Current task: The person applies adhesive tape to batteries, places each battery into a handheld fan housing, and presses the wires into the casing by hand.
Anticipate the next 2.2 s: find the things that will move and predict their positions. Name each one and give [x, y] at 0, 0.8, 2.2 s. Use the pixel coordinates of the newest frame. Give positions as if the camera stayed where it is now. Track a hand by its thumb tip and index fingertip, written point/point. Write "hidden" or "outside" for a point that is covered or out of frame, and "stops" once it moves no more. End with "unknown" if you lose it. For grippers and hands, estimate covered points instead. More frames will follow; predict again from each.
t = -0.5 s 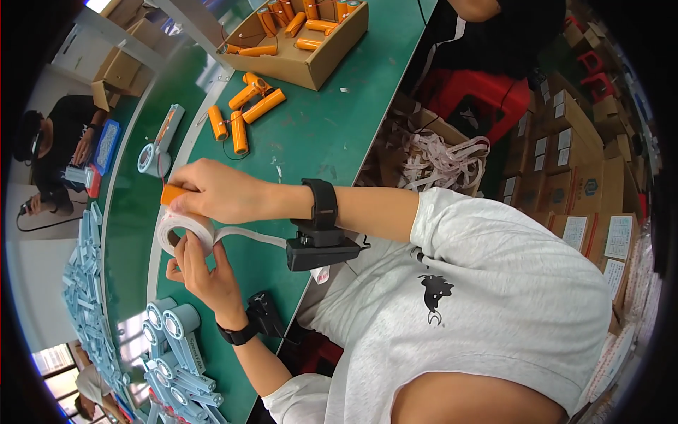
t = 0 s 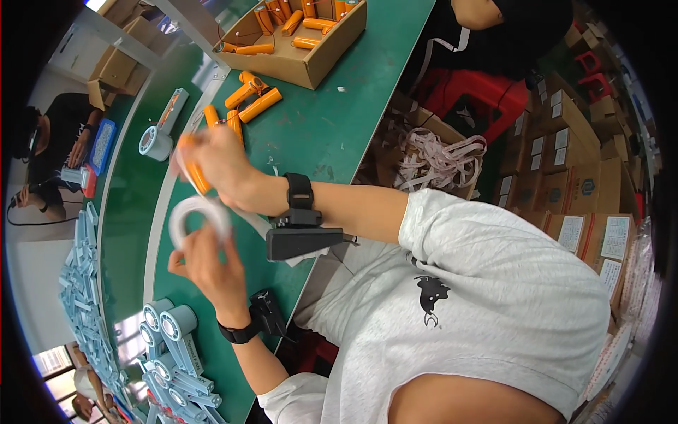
white adhesive tape roll: [199, 224] [241, 208] [241, 208]
orange cylindrical battery: [195, 164] [249, 160] hidden
light blue fan housing: [183, 340] [199, 325] [215, 296]
left hand: [237, 236]/[223, 222] [192, 316]/[168, 297] [240, 289]/[231, 285]
right hand: [184, 128]/[180, 135] [246, 158]/[235, 133] [267, 290]/[255, 282]

